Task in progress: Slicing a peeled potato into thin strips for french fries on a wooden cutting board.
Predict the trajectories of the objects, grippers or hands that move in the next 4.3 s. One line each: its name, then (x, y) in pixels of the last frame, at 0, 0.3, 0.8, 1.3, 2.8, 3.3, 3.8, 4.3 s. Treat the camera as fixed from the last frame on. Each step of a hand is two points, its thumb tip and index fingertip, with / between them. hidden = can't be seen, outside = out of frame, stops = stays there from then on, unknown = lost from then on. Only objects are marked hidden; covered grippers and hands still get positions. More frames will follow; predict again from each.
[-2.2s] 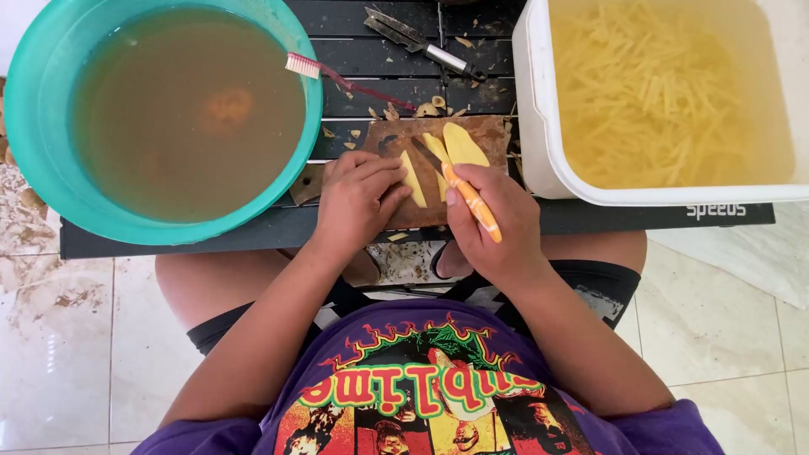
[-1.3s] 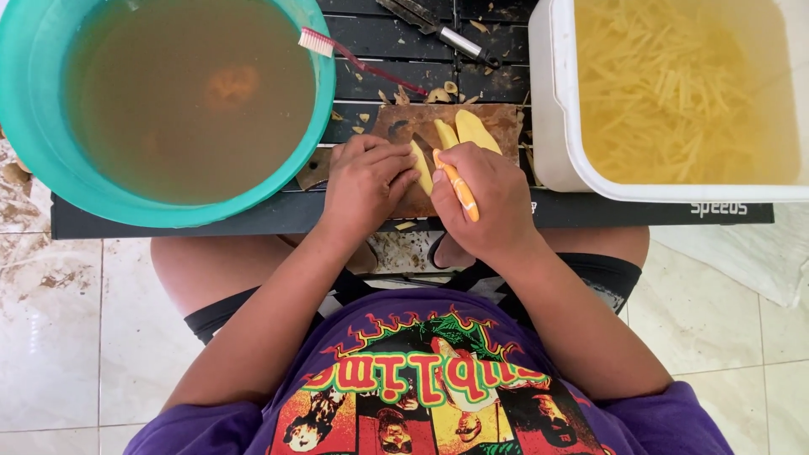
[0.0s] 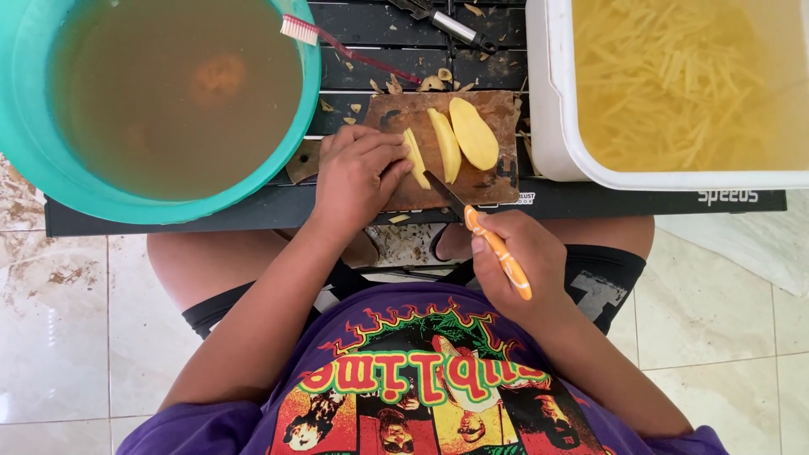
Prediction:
orange-handled knife: (473, 219) (474, 215) (470, 198) (444, 197) (456, 209) (451, 202) (454, 202) (443, 201)
left hand: (410, 161)/(405, 154) (409, 162)/(405, 154) (411, 168)/(414, 150) (414, 171)/(416, 151) (415, 171)/(415, 158) (416, 178)/(408, 148) (417, 172)/(404, 148) (413, 163)/(412, 153)
right hand: (479, 240)/(479, 220) (479, 234)/(482, 216) (461, 226)/(467, 205) (438, 219)/(438, 205) (451, 232)/(454, 223) (449, 228)/(443, 216) (447, 228)/(448, 206) (438, 232)/(439, 204)

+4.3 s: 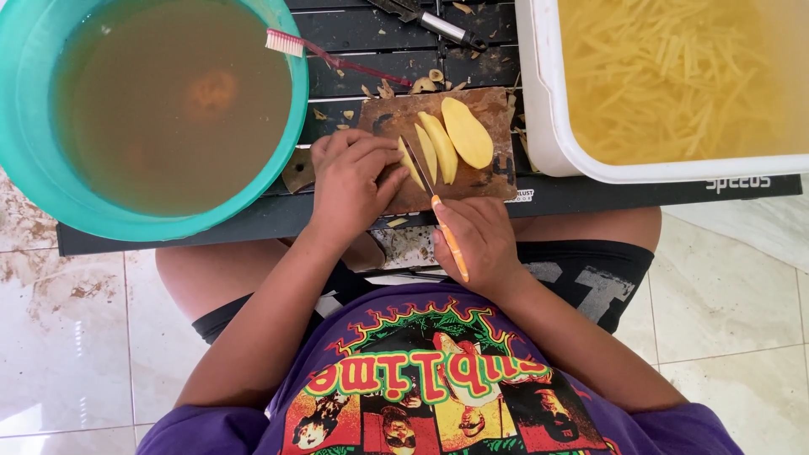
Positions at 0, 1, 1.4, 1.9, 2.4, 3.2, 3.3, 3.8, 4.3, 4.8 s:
orange-handled knife: (436, 202) (436, 202) (434, 202) (433, 205) (448, 223) (460, 219) (459, 217) (450, 212) stops
left hand: (406, 166)/(404, 156) (398, 163)/(412, 138) (398, 163)/(410, 139) (403, 165)/(407, 153) (409, 167)/(404, 152) (425, 188)/(418, 145) (425, 189)/(414, 155) (422, 183)/(412, 156) (420, 184)/(419, 140) (421, 184)/(422, 141)
right hand: (434, 233)/(433, 206) (434, 230)/(432, 206) (432, 229)/(430, 205) (428, 232)/(431, 208) (444, 251)/(452, 225) (458, 249)/(459, 224) (456, 246)/(457, 222) (444, 239)/(447, 219) (443, 232)/(442, 212) (442, 231)/(442, 213)

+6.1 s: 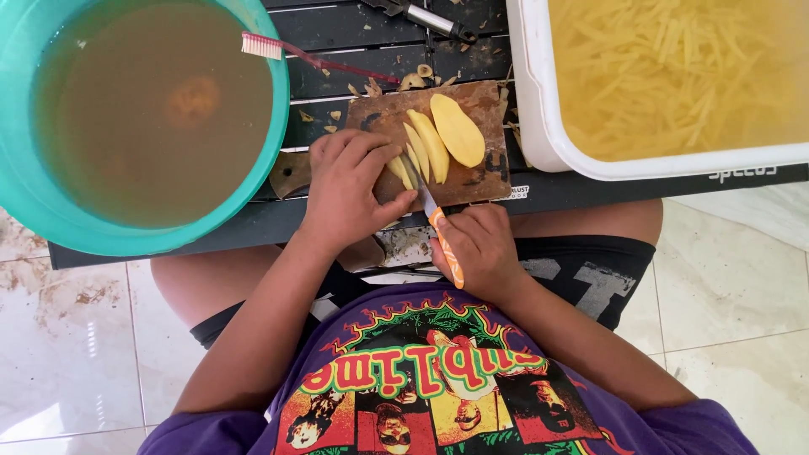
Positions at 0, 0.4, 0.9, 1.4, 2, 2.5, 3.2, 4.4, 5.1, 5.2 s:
orange-handled knife: (436, 217) (435, 215) (432, 219) (463, 221) (460, 213) (479, 208) (473, 196) (724, 79) (536, 209) (469, 214)
thin potato strip: (417, 150) (417, 150) (417, 150) (417, 150) (417, 150) (408, 163) (414, 164) (656, 7) hidden hidden
thin potato strip: (404, 171) (404, 168) (406, 175) (403, 173) (401, 168) (399, 169) (403, 171) (627, 21) hidden hidden
left hand: (413, 192)/(400, 152) (407, 189)/(391, 148) (411, 191)/(415, 153) (402, 194)/(395, 156) (399, 192)/(386, 174) (397, 191)/(388, 169) (396, 199)/(392, 159) (373, 179)/(379, 165) (389, 171)/(390, 169) (389, 175)/(386, 169)
right hand: (431, 238)/(437, 219) (439, 240)/(431, 224) (436, 246)/(430, 230) (462, 251)/(463, 229) (458, 240)/(461, 219) (493, 227)/(497, 206) (489, 210)/(487, 189) (721, 102)/(754, 78) (527, 243)/(546, 215) (468, 244)/(470, 224)

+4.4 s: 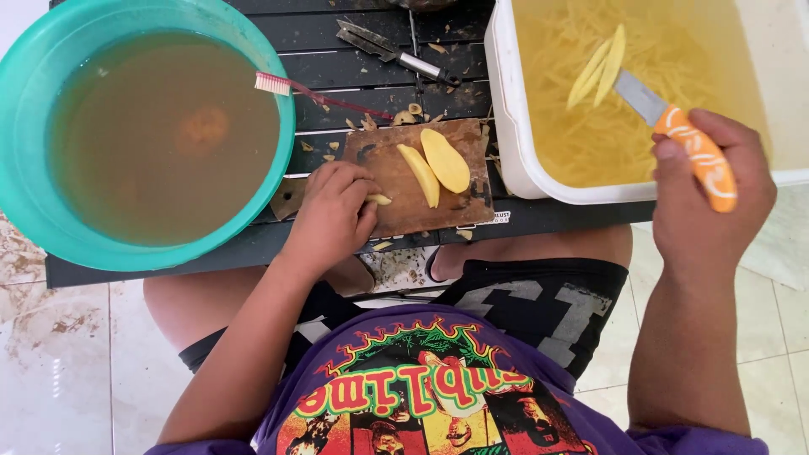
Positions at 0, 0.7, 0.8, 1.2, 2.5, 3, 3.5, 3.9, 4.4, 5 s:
orange-handled knife: (669, 121) (518, 228) (458, 234) (445, 221) (424, 240) (422, 240) (403, 214) (428, 247) (445, 240) (429, 239)
narrow peeled potato slice: (378, 198) (389, 197) stops
left hand: (370, 203)/(376, 191) (385, 196)/(386, 194) (386, 200)/(383, 194) (387, 202)/(381, 197) (388, 197)/(385, 195) (386, 196)/(385, 196) (386, 198)/(383, 197) (385, 196)/(382, 197) (388, 197)/(385, 192) (393, 198)/(384, 181)
right hand: (669, 140)/(692, 121) (511, 259)/(527, 233) (458, 261)/(460, 243) (467, 265)/(451, 232) (431, 271)/(426, 237) (428, 267)/(424, 233) (410, 247)/(402, 214) (437, 273)/(431, 237) (454, 262)/(451, 227) (441, 259)/(432, 229)

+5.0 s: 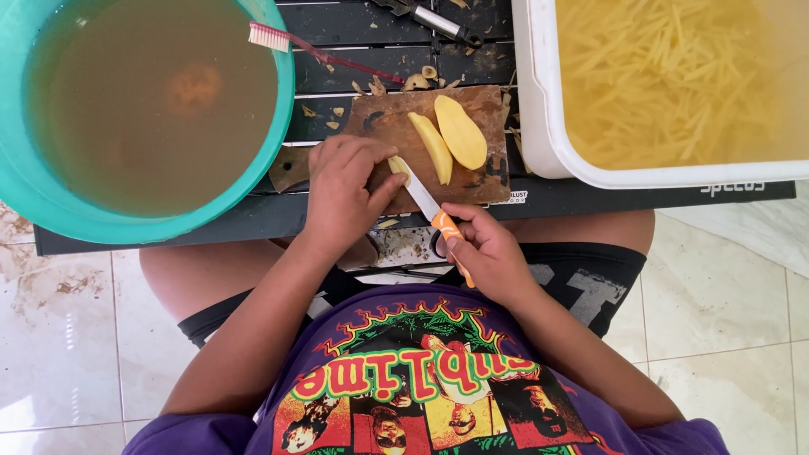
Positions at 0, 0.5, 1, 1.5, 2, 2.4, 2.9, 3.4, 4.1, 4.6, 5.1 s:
orange-handled knife: (439, 219) (528, 212) (701, 128) (675, 149) (679, 153) (523, 208) (451, 172) (430, 150) (415, 148) (417, 160) (420, 176)
narrow peeled potato slice: (398, 168) (485, 126) (680, 36) hidden hidden hidden hidden hidden hidden hidden hidden
long peeled potato slice: (432, 147) (432, 147) (441, 161) (446, 164) (410, 162) (392, 169) stops
long peeled potato slice: hidden hidden hidden hidden (450, 154) (406, 157) stops
left hand: (403, 174)/(394, 155) (384, 170)/(391, 151) (427, 151)/(436, 146) (427, 148)/(429, 149) (393, 153)/(398, 158) (389, 192)/(386, 170) (411, 195)/(392, 165) (402, 188)/(386, 161) stops
right hand: (451, 240)/(442, 208) (536, 250)/(538, 194) (703, 169)/(717, 115) (679, 183)/(689, 143) (677, 192)/(698, 143) (522, 247)/(522, 216) (449, 190)/(459, 170) (436, 165)/(438, 145) (417, 159)/(416, 143) (418, 175)/(419, 159) (417, 199)/(419, 181)

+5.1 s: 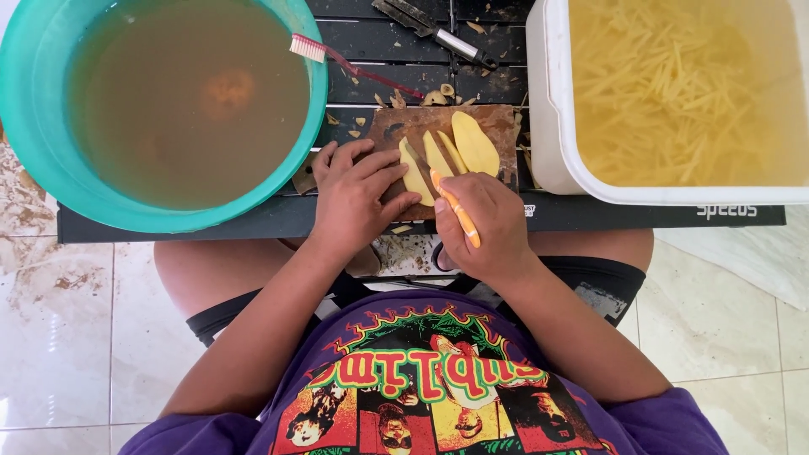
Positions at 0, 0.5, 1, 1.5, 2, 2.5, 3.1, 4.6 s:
orange-handled knife: (440, 183) (448, 201) (457, 225) (482, 251) (495, 224) (489, 225) (436, 166) (444, 207)
right hand: (436, 204)/(438, 187) (446, 221)/(448, 207) (457, 251)/(456, 238) (487, 277)/(483, 264) (502, 244)/(503, 230) (502, 246)/(502, 228) (438, 180)/(438, 161) (446, 228)/(445, 213)

